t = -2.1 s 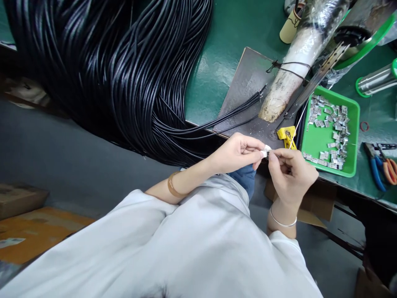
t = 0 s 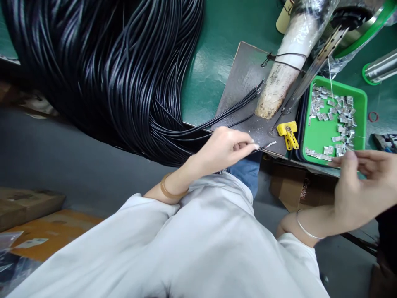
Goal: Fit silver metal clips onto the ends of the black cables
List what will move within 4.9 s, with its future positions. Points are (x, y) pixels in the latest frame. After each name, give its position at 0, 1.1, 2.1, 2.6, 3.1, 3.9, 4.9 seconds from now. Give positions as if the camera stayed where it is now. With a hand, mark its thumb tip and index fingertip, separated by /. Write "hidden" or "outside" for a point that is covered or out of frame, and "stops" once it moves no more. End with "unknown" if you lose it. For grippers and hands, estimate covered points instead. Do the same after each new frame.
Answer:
black cable: (239, 123) (254, 136) (254, 146) (259, 148) (253, 139) (253, 135) (253, 133)
silver metal clip: hidden (293, 139) (271, 141) (274, 137) (282, 134) (275, 131) (275, 130)
thin solder wire: (332, 91) (288, 143) (279, 129) (282, 126) (285, 122) (289, 123) hidden
left hand: (258, 149)/(250, 155) (269, 141)/(263, 142) (269, 149)/(262, 160) (269, 149)/(270, 150) (273, 142)/(263, 143) (268, 135)/(266, 139) (268, 132)/(268, 137)
right hand: (343, 154)/(357, 158) (292, 145)/(297, 147) (273, 148)/(273, 144) (274, 147)/(274, 146) (288, 148)/(287, 142) (269, 147)/(272, 146) (273, 140)/(276, 136)

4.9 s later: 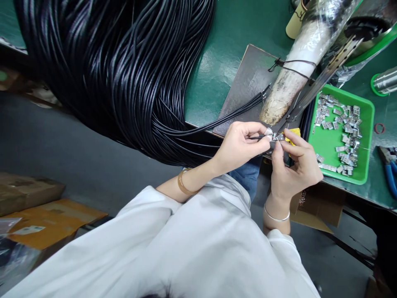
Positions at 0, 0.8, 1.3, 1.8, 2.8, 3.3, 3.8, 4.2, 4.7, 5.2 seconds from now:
black cable: (256, 138) (256, 139) (255, 138) (256, 139) (255, 142) (256, 139) (257, 139) (255, 141) (258, 156) (254, 148)
silver metal clip: (279, 137) (279, 140) (278, 138) (279, 138) (277, 143) (279, 138) (281, 138) (276, 142) (277, 156) (278, 150)
left hand: (271, 139)/(271, 143) (271, 141)/(270, 146) (269, 140)/(270, 144) (271, 143)/(272, 146) (267, 146)/(266, 149) (270, 140)/(268, 146) (271, 141)/(269, 145) (269, 145)/(267, 145) (268, 155)/(277, 154) (267, 153)/(265, 153)
right hand: (275, 146)/(279, 143) (296, 154)/(301, 155) (276, 152)/(280, 154) (277, 148)/(280, 147) (277, 149)/(279, 152) (279, 144)/(283, 145) (278, 144)/(281, 144) (276, 150)/(279, 154) (284, 147)/(280, 158) (282, 155)/(286, 148)

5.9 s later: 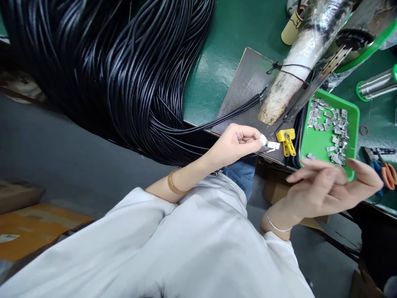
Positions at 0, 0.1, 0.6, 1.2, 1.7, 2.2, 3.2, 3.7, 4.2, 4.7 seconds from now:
small bunch of black cables: (246, 106) (246, 106) (246, 106) (246, 106) (246, 106) (246, 106) (257, 146) (255, 147) (256, 148) (259, 152)
silver metal clip: (273, 145) (274, 143) (278, 135) (273, 139) (273, 141) hidden hidden hidden hidden hidden
silver metal clip: hidden hidden hidden hidden hidden hidden (318, 152) (277, 150) (274, 148) (274, 146)
thin solder wire: hidden hidden (289, 128) (287, 130) (290, 130) (295, 131) (306, 134) (288, 135) (278, 136) hidden
left hand: (270, 144)/(261, 151) (269, 142)/(262, 149) (268, 138)/(267, 144) (263, 141)/(265, 146) (263, 144)/(265, 147) (252, 152)/(249, 155) (268, 156)/(260, 156) (269, 159)/(263, 155) (270, 154)/(263, 156) (265, 154)/(266, 157)

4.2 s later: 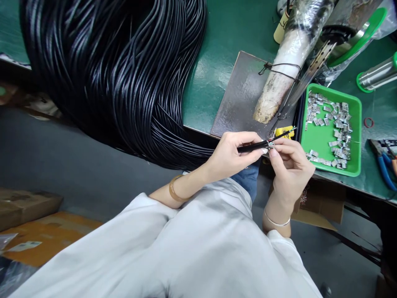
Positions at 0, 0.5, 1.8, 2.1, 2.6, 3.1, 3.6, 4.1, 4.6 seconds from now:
small bunch of black cables: (254, 147) (257, 151) (250, 133) (250, 131) (251, 128) (251, 130) (251, 131) (252, 132) (253, 134)
silver metal clip: (272, 146) (272, 144) (270, 138) (271, 137) (273, 132) (274, 135) (273, 138) stops
thin solder wire: (275, 134) hidden hidden hidden hidden (285, 124) (285, 125) (285, 127) (284, 129)
left hand: (267, 152)/(261, 155) (263, 152)/(265, 155) (266, 141)/(262, 145) (265, 138)/(263, 142) (266, 135)/(265, 138) (265, 137)/(262, 143) (265, 139)/(264, 142) (266, 140)/(264, 144) (265, 142)/(264, 145)
right hand: (270, 149)/(270, 148) (271, 152)/(271, 150) (268, 154)/(272, 153) (266, 153)/(270, 153) (270, 147)/(273, 144) (272, 145)/(274, 143) (304, 155)/(308, 151) (273, 146)/(276, 148) (290, 148)/(297, 147)

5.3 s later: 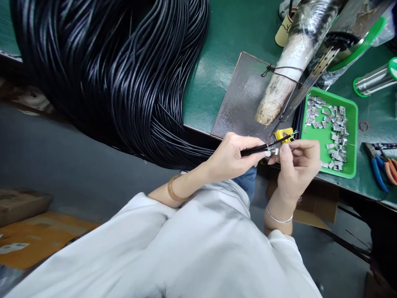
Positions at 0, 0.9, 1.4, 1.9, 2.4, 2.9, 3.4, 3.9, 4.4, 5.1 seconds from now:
small bunch of black cables: (254, 150) (252, 134) (251, 138) (247, 141) (241, 137) (250, 143) (251, 148) (255, 152) (249, 149) (248, 144)
silver metal clip: (274, 151) (274, 136) (269, 141) hidden hidden hidden hidden hidden hidden hidden
left hand: (270, 155)/(267, 161) (267, 137)/(262, 144) (265, 142)/(261, 148) (263, 146)/(259, 152) (259, 139)/(260, 139) (270, 153)/(261, 149) (274, 157)/(264, 155) (267, 155)/(264, 158) (269, 160)/(265, 154) (268, 152)/(260, 155)
right hand: (281, 146)/(286, 148) (270, 147)/(273, 144) (268, 152)/(273, 152) unknown

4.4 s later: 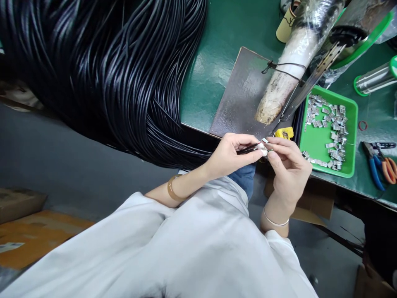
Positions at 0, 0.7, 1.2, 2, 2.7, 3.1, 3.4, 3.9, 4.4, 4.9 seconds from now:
small bunch of black cables: (248, 149) (248, 144) (248, 140) (251, 132) (251, 135) (250, 137) (250, 139) (251, 136) (253, 134) (252, 141)
silver metal clip: (265, 142) (271, 145) (270, 142) (275, 134) (276, 135) (273, 138) (275, 139) (275, 138) (277, 136) (274, 146)
left hand: (269, 160)/(265, 154) (268, 152)/(260, 154) (267, 143)/(260, 150) (268, 137)/(263, 142) (268, 138)/(265, 143) (265, 141)/(261, 148) (268, 141)/(262, 150) (266, 142)/(260, 150) (270, 139)/(263, 147) (271, 149)/(265, 153)
right hand: (268, 152)/(270, 146) (281, 161)/(283, 156) (269, 155)/(273, 156) (272, 146)/(273, 143) (271, 145)/(273, 145) (324, 160)/(331, 158) (276, 149)/(282, 147) (271, 148)/(275, 148) (272, 147)/(274, 146) (275, 150)/(278, 149)

